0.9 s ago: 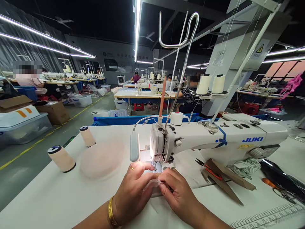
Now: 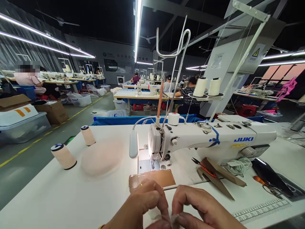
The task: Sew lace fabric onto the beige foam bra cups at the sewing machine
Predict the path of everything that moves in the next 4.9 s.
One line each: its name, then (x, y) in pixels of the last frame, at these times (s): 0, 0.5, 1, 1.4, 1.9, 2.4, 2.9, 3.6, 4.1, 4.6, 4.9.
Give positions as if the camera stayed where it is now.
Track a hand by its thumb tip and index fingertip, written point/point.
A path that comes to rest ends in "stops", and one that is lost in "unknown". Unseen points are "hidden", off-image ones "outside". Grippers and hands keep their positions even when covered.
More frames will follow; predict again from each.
sheer pale pink lace fabric piece: (171, 220) (156, 186) (155, 180) (157, 179) (157, 178) (155, 177) (155, 177) (154, 176) (153, 177) (153, 176) (153, 175)
left hand: (169, 216)/(165, 221) (150, 179)/(152, 184) (152, 178)/(152, 183) (150, 180)/(154, 178) (151, 178)/(155, 175) (151, 179)/(154, 183) (151, 178)/(153, 185) (150, 176)/(152, 184) (150, 171)/(152, 177) (149, 168)/(151, 173) (148, 171)/(151, 167)
right hand: (171, 211)/(175, 216) (157, 172)/(157, 175) (161, 176)/(156, 180) (162, 173)/(155, 175) (163, 171)/(155, 172) (163, 182)/(158, 186) (165, 182)/(163, 187) (163, 181)/(155, 182) (167, 178)/(159, 181) (166, 175)/(154, 172) (166, 175)/(154, 171)

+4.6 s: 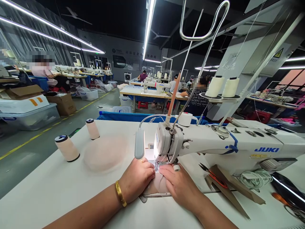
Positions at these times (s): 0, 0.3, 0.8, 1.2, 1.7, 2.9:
sheer pale pink lace fabric piece: (157, 179) (157, 178) (153, 170) (157, 175) (157, 175) (157, 170)
left hand: (154, 170)/(156, 175) (152, 173)/(155, 168) (153, 191)/(148, 189) (153, 184)/(153, 189) (153, 182)/(154, 189) (153, 170)/(153, 177)
right hand: (171, 180)/(159, 175) (171, 179)/(158, 173) (169, 181)/(157, 176) (166, 184)/(162, 188) (169, 184)/(159, 185) (169, 178)/(156, 168)

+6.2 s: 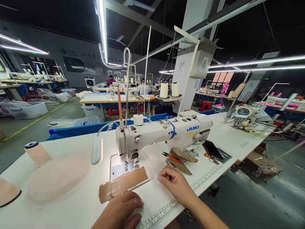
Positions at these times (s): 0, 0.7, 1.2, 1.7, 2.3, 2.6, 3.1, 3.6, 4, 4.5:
sheer pale pink lace fabric piece: (145, 190) (142, 195) (120, 215) (121, 197) (122, 193) (124, 195) (123, 193) (124, 192) (122, 193) (121, 193)
left hand: (138, 214)/(145, 211) (144, 203)/(141, 203) (114, 213)/(113, 208) (125, 182)/(113, 195) (124, 181)/(118, 187) (125, 184)/(123, 182) (125, 179)/(126, 185) unknown
right hand: (158, 176)/(160, 181) (137, 201)/(142, 197) (124, 203)/(134, 202) (121, 183)/(125, 182) (124, 181)/(126, 184) (125, 182)/(127, 185) (124, 181)/(127, 183) (125, 179)/(126, 182) stops

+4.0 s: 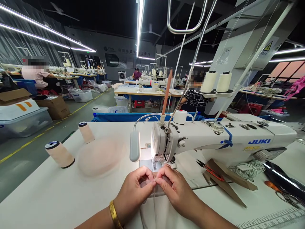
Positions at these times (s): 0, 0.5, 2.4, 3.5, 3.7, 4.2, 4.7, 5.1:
sheer pale pink lace fabric piece: (155, 195) (155, 195) (157, 190) (159, 185) (160, 186) (159, 191) (160, 173) (159, 173)
left hand: (159, 181)/(151, 184) (158, 181)/(151, 183) (156, 198)/(152, 201) (154, 187)/(158, 180) (155, 187)/(158, 180) (148, 192)/(150, 194) unknown
right hand: (159, 179)/(159, 184) (159, 179)/(159, 185) (155, 184)/(154, 186) (164, 174)/(157, 173) (164, 173)/(156, 172) (166, 201)/(163, 193) (167, 166)/(164, 173) (167, 167)/(171, 179)

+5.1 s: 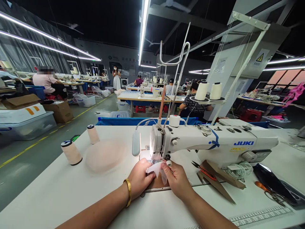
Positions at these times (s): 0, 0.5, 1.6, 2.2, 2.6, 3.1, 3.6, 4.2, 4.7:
sheer pale pink lace fabric piece: (157, 169) (157, 170) (156, 170) (156, 170) (155, 173) (157, 183) (157, 178) (156, 168) (155, 175)
left hand: (153, 174)/(152, 176) (154, 174)/(152, 177) (151, 174)/(151, 175) (152, 177)/(150, 179) (153, 178)/(152, 184) (153, 186)/(154, 194) (152, 178)/(157, 183) (150, 168)/(152, 174) (148, 180)/(154, 187)
right hand: (163, 162)/(166, 174) (162, 162)/(166, 176) (161, 162)/(161, 174) (161, 162)/(161, 173) (159, 168)/(163, 182) (158, 194)/(167, 195) (160, 181)/(167, 184) (162, 169)/(159, 175) (162, 183)/(162, 189)

